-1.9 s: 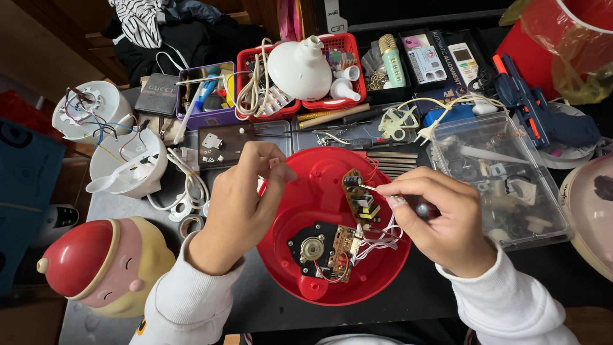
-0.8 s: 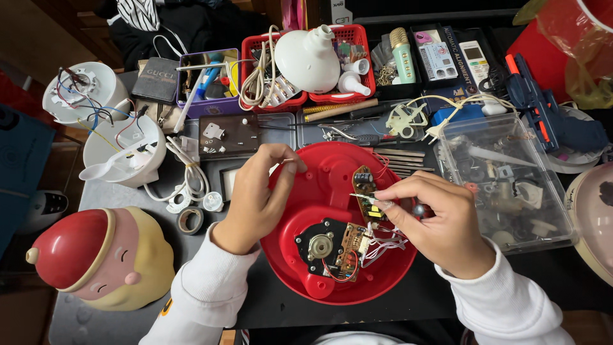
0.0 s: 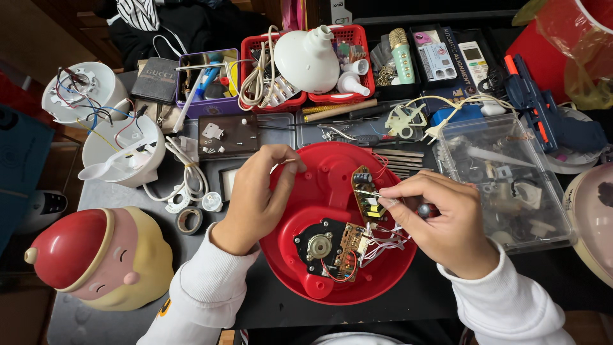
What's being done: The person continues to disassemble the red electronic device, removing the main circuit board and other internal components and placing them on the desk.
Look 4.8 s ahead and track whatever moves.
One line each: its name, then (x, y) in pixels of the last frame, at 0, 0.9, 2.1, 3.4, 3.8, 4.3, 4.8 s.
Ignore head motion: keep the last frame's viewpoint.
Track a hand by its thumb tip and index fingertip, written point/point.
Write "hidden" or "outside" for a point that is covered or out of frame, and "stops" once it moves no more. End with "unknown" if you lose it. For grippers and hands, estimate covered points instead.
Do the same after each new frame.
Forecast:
small screwdriver with dark round handle: (400, 201) (382, 180) (421, 188) (443, 211) (437, 223) (387, 214) (363, 203)
circuit board with yellow transformer: (369, 196) (369, 196) (369, 196) (337, 190) (340, 192) (345, 191) (347, 186)
left hand: (290, 164)/(295, 164) (291, 169)/(296, 164) (306, 157)/(309, 148) (327, 215)/(274, 187) (326, 214)/(276, 194) (332, 216)/(285, 195) (332, 209)/(293, 193)
right hand: (382, 198)/(385, 195) (359, 178)/(362, 180) (409, 186)/(410, 181) (433, 204)/(437, 201) (423, 217)/(426, 214) (367, 212)/(376, 209) (345, 199)/(353, 199)

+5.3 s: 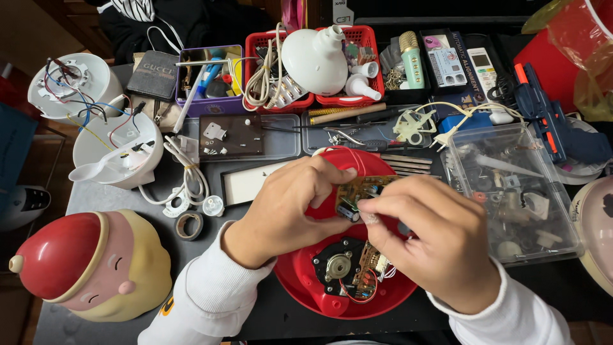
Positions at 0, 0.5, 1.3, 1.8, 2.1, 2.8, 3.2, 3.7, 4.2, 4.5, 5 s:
small screwdriver with dark round handle: (383, 219) (386, 217) (391, 200) (396, 195) (399, 193) (394, 212) (392, 207) (391, 201) (389, 195) (389, 199) (383, 205)
circuit board with yellow transformer: (364, 195) (366, 198) (373, 202) (378, 202) (379, 203) (376, 201) (373, 201) (379, 200) (393, 201) (392, 203) (384, 205)
left hand: (355, 218)/(315, 204) (361, 216)/(328, 210) (364, 215)/(333, 211) (370, 219)/(338, 212) (370, 224)/(335, 214) (369, 226)/(323, 210) (373, 234)/(352, 188) (372, 242)/(323, 194) (299, 178)/(304, 179) (345, 199)/(341, 184) (374, 230)/(380, 178)
right hand: (368, 204)/(368, 208) (367, 206)/(372, 208) (361, 198)/(368, 196) (365, 201)/(381, 194) (368, 207)/(382, 196) (362, 234)/(384, 201) (371, 221)/(372, 193) (374, 220)/(375, 196) (379, 226)/(396, 187) (379, 227)/(395, 192) (380, 237)/(381, 199)

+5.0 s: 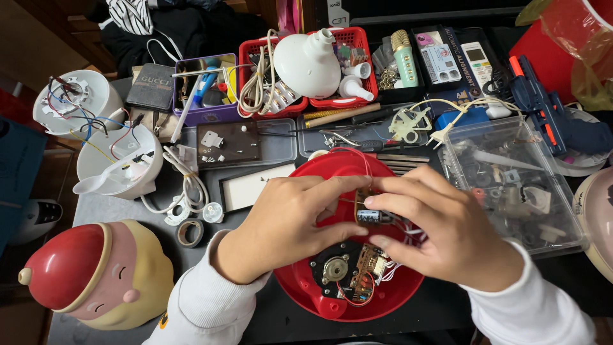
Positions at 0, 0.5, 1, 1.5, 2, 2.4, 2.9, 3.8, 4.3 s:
small screwdriver with dark round handle: (374, 206) (380, 207) (446, 199) (483, 208) (493, 226) (455, 232) (422, 231) (416, 217) (408, 229)
circuit board with yellow transformer: (374, 206) (370, 206) (365, 193) (351, 189) (357, 207) (368, 207) (372, 201) (385, 193) (383, 210)
left hand: (365, 232)/(369, 180) (360, 227)/(365, 177) (352, 212)/(350, 161) (340, 205)/(331, 155) (350, 218)/(330, 179) (381, 213)/(338, 194) (390, 201)/(347, 202) (399, 197)/(360, 203) (374, 201)/(365, 194)
right hand: (372, 238)/(370, 201) (375, 201)/(368, 199) (433, 196)/(439, 192) (469, 204)/(479, 198) (487, 220)/(494, 213) (440, 231)/(446, 221) (412, 224)/(427, 231) (403, 217)/(417, 221) (400, 230)/(406, 232)

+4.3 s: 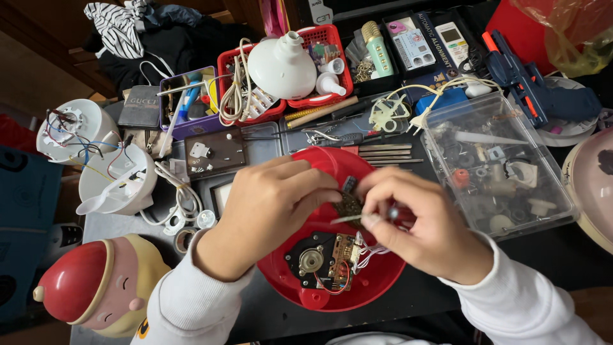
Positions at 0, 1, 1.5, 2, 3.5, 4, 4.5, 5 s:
small screwdriver with dark round handle: (374, 216) (409, 179) (387, 227) (369, 225) (370, 214) (371, 212) (371, 209) (364, 207)
circuit board with yellow transformer: (348, 200) (333, 178) (340, 199) (346, 205) (346, 200) (347, 199) (348, 195) (338, 193)
left hand: (338, 192)/(330, 187) (313, 171)/(311, 161) (311, 181)/(322, 191) (329, 193)/(335, 180) (276, 188)/(256, 188) (290, 204)/(273, 200) (330, 295)/(320, 224) (334, 280)/(312, 214)
right hand: (366, 218)/(372, 219) (407, 183)/(411, 183) (381, 230)/(385, 229) (360, 227)/(363, 223) (361, 215)/(364, 212) (362, 213)/(366, 212) (363, 210)/(365, 206) (360, 210)/(358, 208)

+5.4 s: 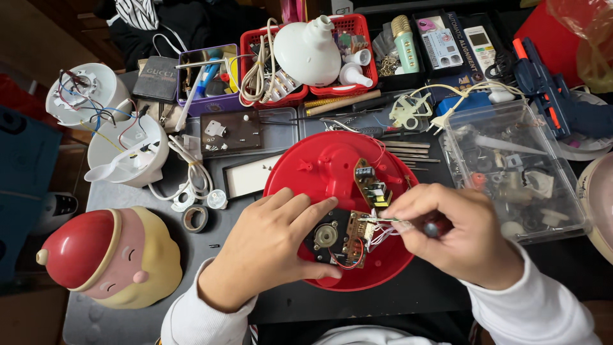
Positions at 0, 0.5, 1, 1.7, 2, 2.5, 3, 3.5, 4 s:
small screwdriver with dark round handle: (406, 223) (456, 210) (450, 226) (440, 229) (420, 260) (425, 274) (404, 249) (392, 248) (380, 286)
right hand: (398, 224)/(404, 219) (446, 206)/(458, 201) (443, 223)/(451, 214) (428, 225)/(434, 220) (404, 260)/(409, 260) (411, 275)/(413, 268) (391, 247)/(390, 241) (377, 243)/(377, 239) (379, 284)/(371, 279)

